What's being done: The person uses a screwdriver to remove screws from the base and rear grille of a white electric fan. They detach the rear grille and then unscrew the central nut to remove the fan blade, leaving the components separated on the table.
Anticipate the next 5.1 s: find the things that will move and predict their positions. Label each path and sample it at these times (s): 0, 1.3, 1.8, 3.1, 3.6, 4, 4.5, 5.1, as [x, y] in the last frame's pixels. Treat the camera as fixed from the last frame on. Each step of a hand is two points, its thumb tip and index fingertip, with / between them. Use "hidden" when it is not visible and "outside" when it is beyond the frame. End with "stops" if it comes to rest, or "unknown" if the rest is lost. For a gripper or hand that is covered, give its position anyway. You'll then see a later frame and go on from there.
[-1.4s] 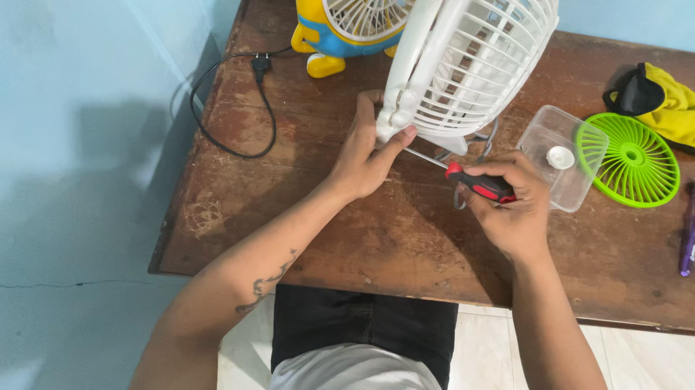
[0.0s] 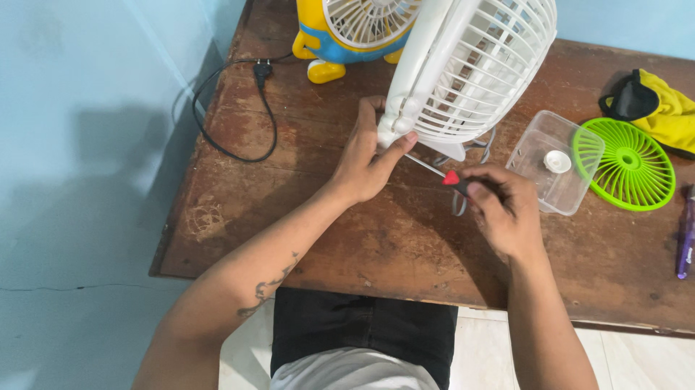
white electric fan: [467, 65] [472, 64] [480, 70] [486, 61] [488, 60] [496, 60] [516, 64] [515, 62]
red and black screwdriver: [455, 179] [516, 181] [462, 181] [474, 159] [475, 155] [485, 151] [517, 152] [514, 150]
left hand: [415, 134]/[393, 107] [417, 137]/[394, 106] [407, 169]/[403, 118] [388, 158]/[394, 146] [399, 159]/[397, 142] [404, 152]/[402, 134] [418, 153]/[415, 122] [412, 154]/[411, 130]
right hand: [469, 186]/[459, 175] [498, 197]/[505, 187] [418, 174]/[465, 159] [451, 134]/[482, 138] [451, 128]/[481, 134] [463, 129]/[493, 134] [483, 129]/[521, 134] [476, 123]/[517, 131]

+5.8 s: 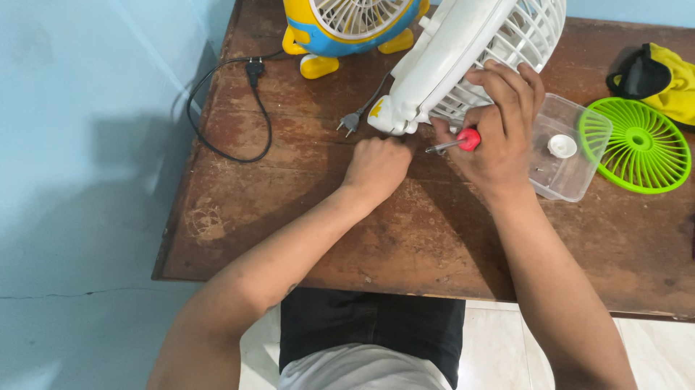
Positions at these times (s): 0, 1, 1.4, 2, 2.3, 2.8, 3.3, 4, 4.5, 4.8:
white electric fan: [476, 56] [454, 59] [447, 58] [440, 53] [448, 62] [426, 76] [409, 102] [397, 100] [413, 101] [418, 110]
red and black screwdriver: [466, 140] [450, 181] [410, 168] [453, 204] [576, 169] [572, 118] [529, 107] [522, 104] [529, 119] [561, 123]
left hand: [397, 156]/[398, 158] [403, 129]/[384, 74] [396, 125]/[379, 82] [375, 110]/[356, 69] [369, 115]/[358, 79] [331, 115]/[340, 90] [370, 59]/outside [462, 25]/[461, 22] [491, 58]/[500, 27] [475, 88]/[510, 56]
right hand: [439, 114]/[471, 119] [424, 147]/[458, 157] [409, 160]/[410, 129] [450, 204]/[437, 185] [555, 161]/[562, 158] [541, 103]/[564, 67] [498, 93]/[505, 66] [517, 122]/[533, 100] [534, 140]/[526, 107] [541, 136]/[563, 105]

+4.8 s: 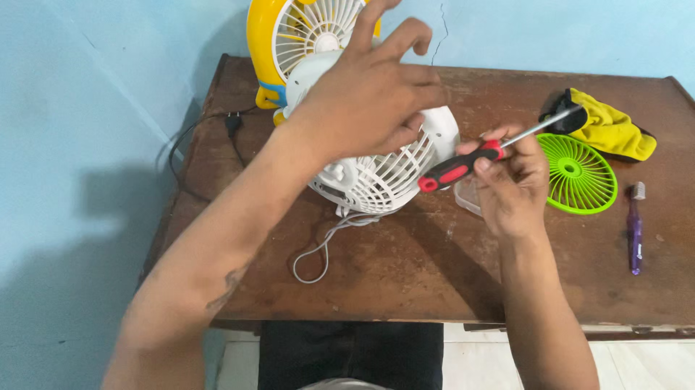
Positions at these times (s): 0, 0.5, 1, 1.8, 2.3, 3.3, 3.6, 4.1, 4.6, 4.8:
white electric fan: [371, 146] [368, 126] [397, 112] [405, 106] [404, 104] [402, 107] [400, 106] stops
red and black screwdriver: [492, 149] [419, 167] [374, 152] [381, 142] [380, 141] [384, 147] [385, 147] [384, 149] [390, 145] [386, 141]
left hand: [416, 127]/[439, 101] [395, 206]/[401, 164] [359, 167]/[365, 143] [370, 161]/[374, 138] [374, 143]/[372, 133] [376, 143]/[380, 149] [374, 167]/[372, 151] [369, 140]/[373, 160] [374, 167]/[369, 150] [360, 138]/[361, 142]
right hand: [479, 161]/[492, 136] [482, 164]/[488, 130] [436, 173]/[449, 124] [449, 157]/[463, 113] [444, 160]/[460, 118] [448, 159]/[465, 115] [444, 155]/[486, 105] [438, 150]/[462, 110] [443, 149]/[467, 108] [441, 148]/[468, 108]

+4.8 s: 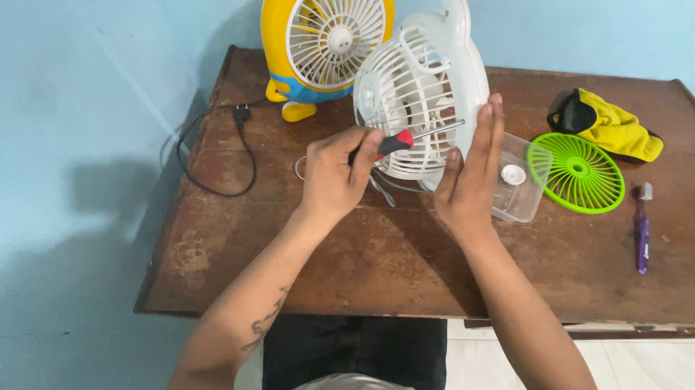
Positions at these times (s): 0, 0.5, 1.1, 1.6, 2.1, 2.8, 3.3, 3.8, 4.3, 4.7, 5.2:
left hand: [378, 134]/[377, 139] [381, 170]/[394, 161] [393, 125]/[398, 145] [397, 158]/[398, 145] [397, 158]/[386, 130] [408, 151]/[394, 122] [392, 149]/[391, 134] [393, 151]/[383, 130] [390, 160]/[389, 143] [397, 173]/[394, 133] [393, 147]/[378, 132]

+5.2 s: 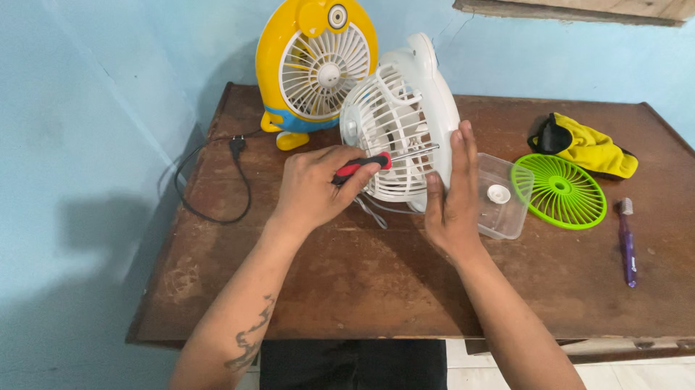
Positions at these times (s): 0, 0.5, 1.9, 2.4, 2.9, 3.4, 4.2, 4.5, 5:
red and black screwdriver: [383, 160] [384, 166] [391, 162] [391, 159] [393, 164] [391, 165] [365, 175] [365, 192] [382, 206]
left hand: [377, 168]/[362, 156] [371, 178]/[361, 167] [384, 178]/[373, 160] [379, 176]/[367, 153] [385, 182]/[379, 166] [383, 181]/[374, 165] [360, 158]/[341, 167] [375, 209]/[341, 188] [379, 217]/[376, 201]
right hand: [434, 173]/[459, 132] [433, 174]/[456, 132] [440, 176]/[462, 135] [441, 177]/[463, 137] [442, 174]/[463, 134] [443, 175]/[464, 134] [441, 175]/[460, 132] [459, 179]/[467, 130] [448, 197]/[447, 170]

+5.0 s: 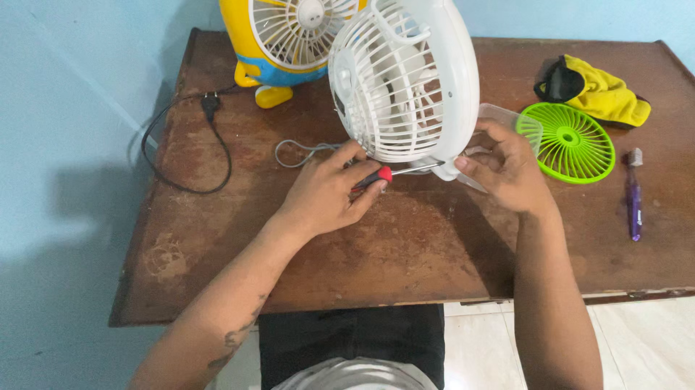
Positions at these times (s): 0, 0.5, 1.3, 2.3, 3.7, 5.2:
right hand: [458, 162]/[457, 131] [460, 157]/[454, 122] [456, 147]/[449, 116] [454, 144]/[445, 119] [449, 145]/[440, 125] [449, 142]/[440, 122]

